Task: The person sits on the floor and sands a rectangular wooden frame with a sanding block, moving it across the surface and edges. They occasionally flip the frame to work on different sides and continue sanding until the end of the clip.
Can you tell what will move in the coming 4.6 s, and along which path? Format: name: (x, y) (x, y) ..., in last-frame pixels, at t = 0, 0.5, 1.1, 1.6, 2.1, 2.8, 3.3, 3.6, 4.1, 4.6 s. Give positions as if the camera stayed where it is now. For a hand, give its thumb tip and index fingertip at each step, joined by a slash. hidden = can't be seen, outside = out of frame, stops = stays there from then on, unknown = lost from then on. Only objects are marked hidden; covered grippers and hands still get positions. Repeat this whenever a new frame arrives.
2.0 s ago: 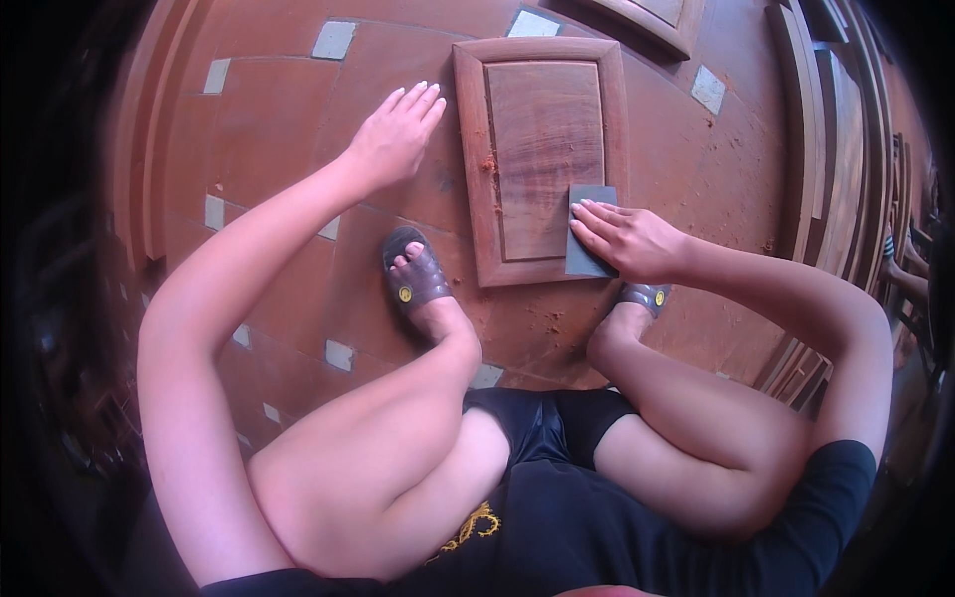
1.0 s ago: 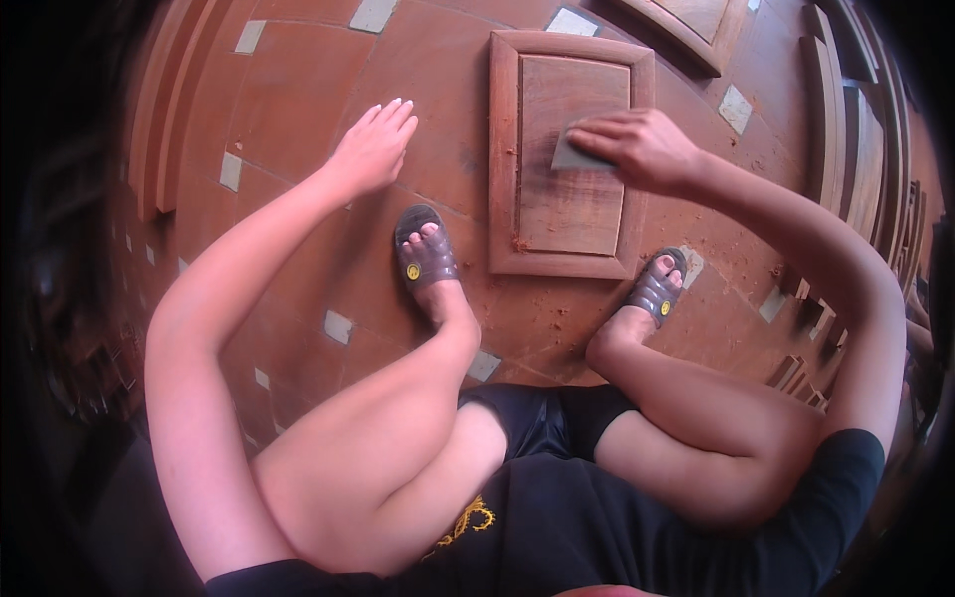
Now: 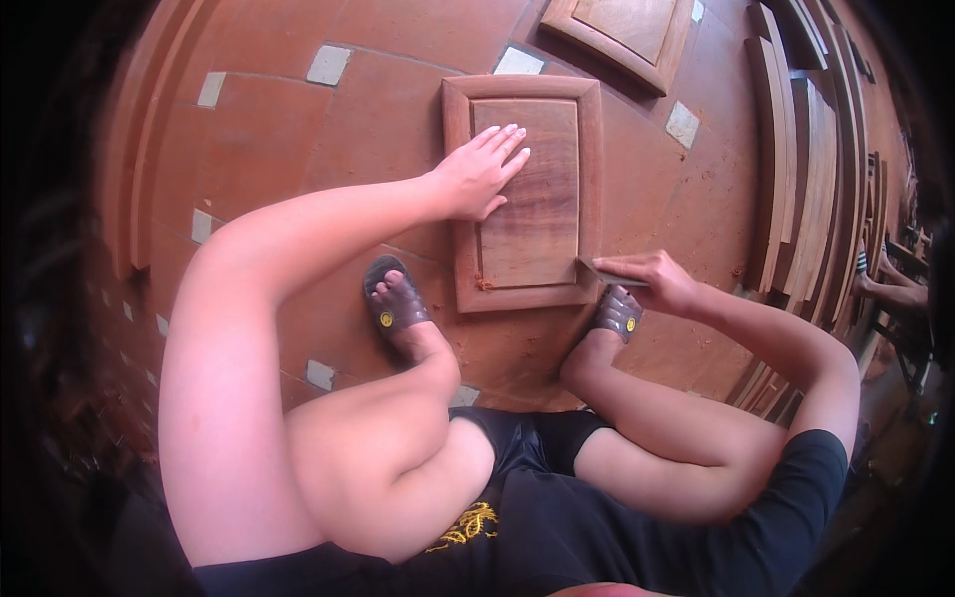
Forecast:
flat gray rectangular sanding scraper: (606, 276) (609, 186) (600, 169) (606, 115) (606, 257) (638, 171) (652, 110) (597, 136) (612, 123) (523, 62)
right hand: (625, 287)/(599, 265) (627, 210)/(598, 180) (618, 188)/(588, 165) (620, 123)/(594, 107) (628, 279)/(594, 258) (632, 179)/(618, 151) (639, 113)/(630, 93) (610, 150)/(586, 128) (606, 124)/(603, 117) (518, 47)/(520, 56)

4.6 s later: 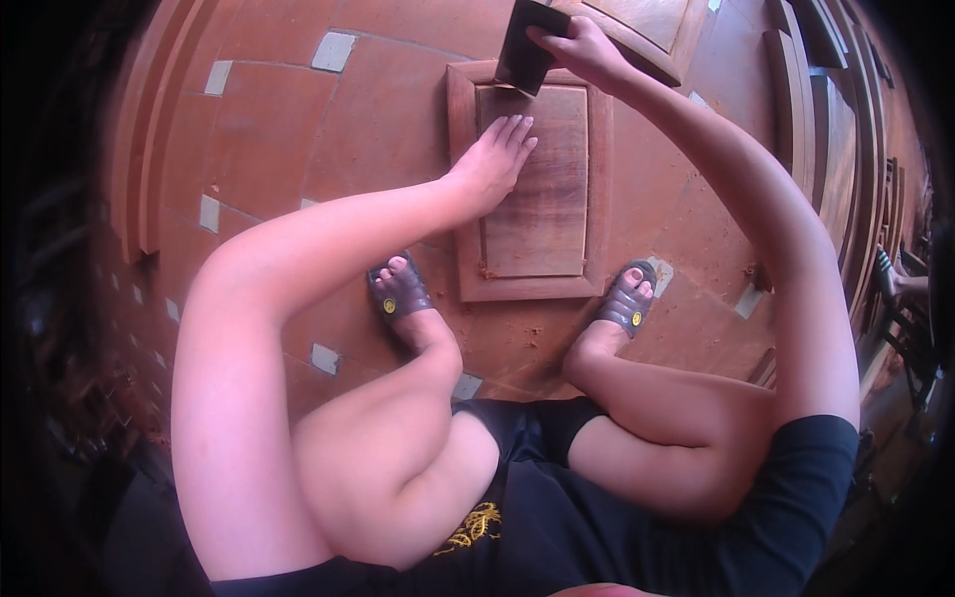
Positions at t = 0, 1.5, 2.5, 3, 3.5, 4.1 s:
flat gray rectangular sanding scraper: (530, 48) (572, 53) (572, 61) (501, 79) (564, 120) (565, 133)
left hand: (506, 183)/(528, 135) (506, 186)/(530, 137) (437, 201)/(457, 161) (422, 190)/(428, 144) (476, 150)/(476, 102) (462, 152)/(498, 115)
right hand: (524, 32)/(527, 41) (569, 50)/(569, 43) (577, 54)/(591, 64) (514, 75)/(521, 71) (582, 144)/(545, 120) (574, 163)/(547, 129)

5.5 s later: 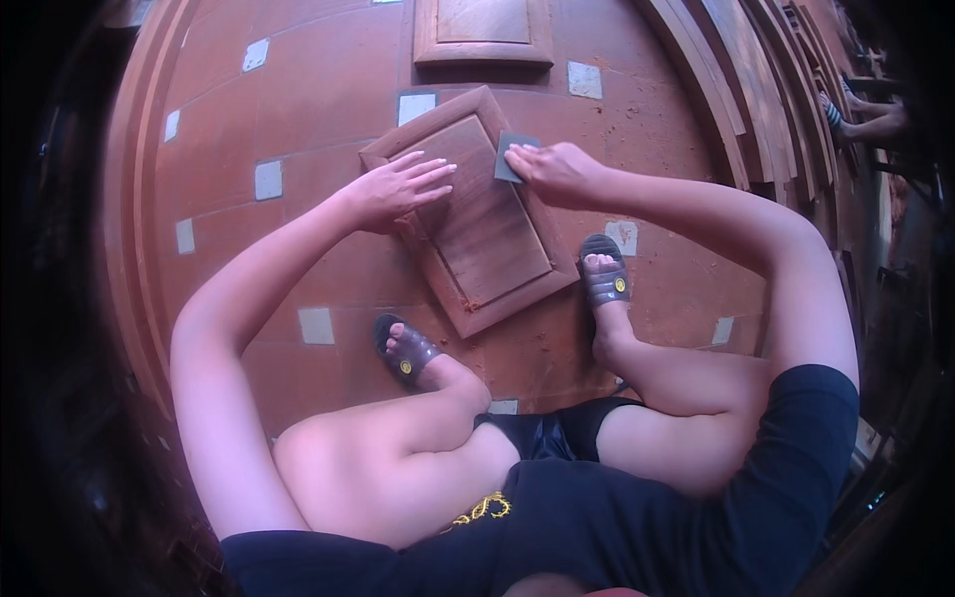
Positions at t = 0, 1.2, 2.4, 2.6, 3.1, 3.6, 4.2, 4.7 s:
flat gray rectangular sanding scraper: (516, 158) hidden (523, 152) (566, 243) (505, 116) (549, 211) (565, 228) (532, 130)
left hand: (408, 225)/(450, 188) (395, 235)/(417, 189) (412, 237)/(434, 187) stops
right hand: (533, 174)/(518, 153) (502, 204)/(505, 200) (555, 160)/(553, 154) (594, 235)/(592, 231) (531, 128)/(526, 120) (577, 200)/(572, 197) (599, 243)/(573, 228) (558, 149)/(548, 137)

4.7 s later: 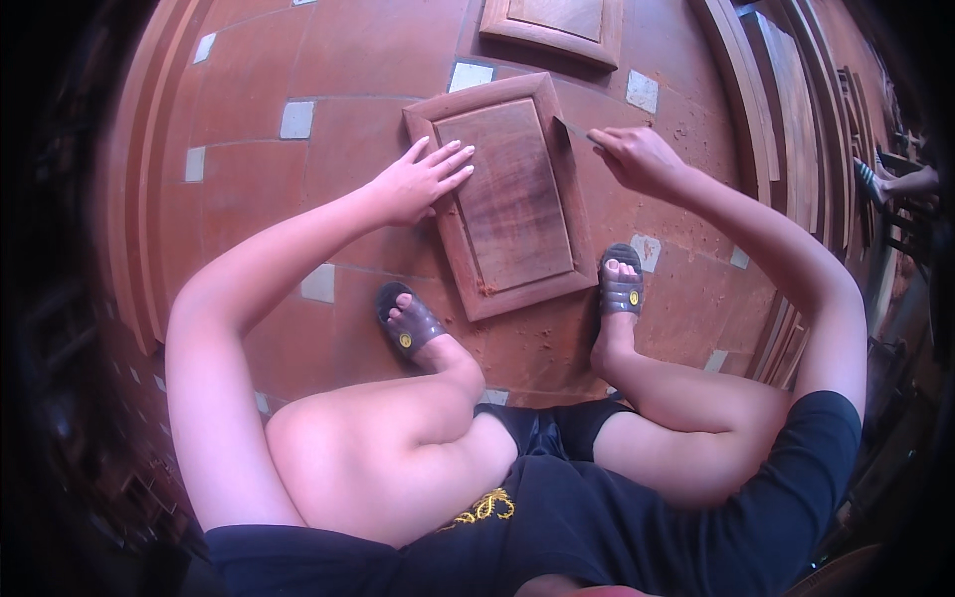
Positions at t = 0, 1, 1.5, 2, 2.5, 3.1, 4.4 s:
flat gray rectangular sanding scraper: (580, 133) (541, 199) (566, 170) (505, 177) (518, 249) (527, 199) (515, 174)
right hand: (602, 157)/(594, 143) (568, 222)/(552, 200) (569, 177)/(569, 160) (522, 167)/(531, 163) (533, 243)/(544, 239) (546, 195)/(557, 189) (547, 175)/(554, 169)

